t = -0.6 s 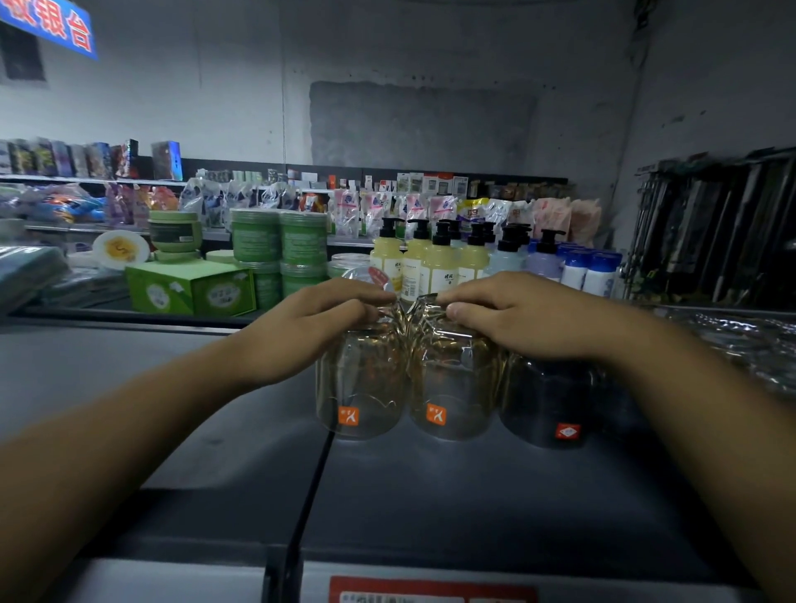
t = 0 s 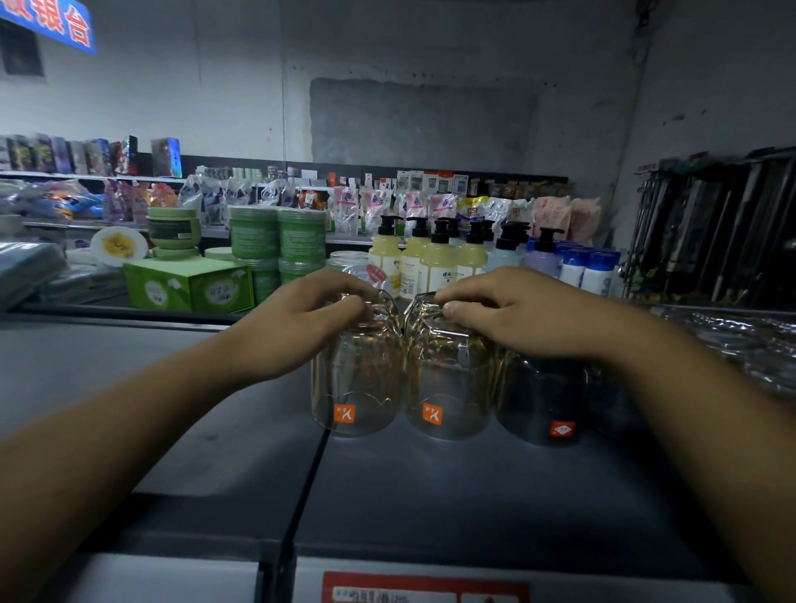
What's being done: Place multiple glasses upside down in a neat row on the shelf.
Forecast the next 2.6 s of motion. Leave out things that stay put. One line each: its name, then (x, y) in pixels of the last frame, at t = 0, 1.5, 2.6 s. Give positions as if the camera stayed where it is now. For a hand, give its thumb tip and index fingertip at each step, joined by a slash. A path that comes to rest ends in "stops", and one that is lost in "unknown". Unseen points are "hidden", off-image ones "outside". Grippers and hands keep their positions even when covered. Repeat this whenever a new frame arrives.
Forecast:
amber glass with orange sticker: (357, 374) (360, 376) (375, 392)
left hand: (360, 301)/(384, 295) (370, 305)/(385, 297) (562, 312)/(550, 315)
right hand: (444, 305)/(428, 300) (442, 307)/(426, 302) (620, 312)/(610, 325)

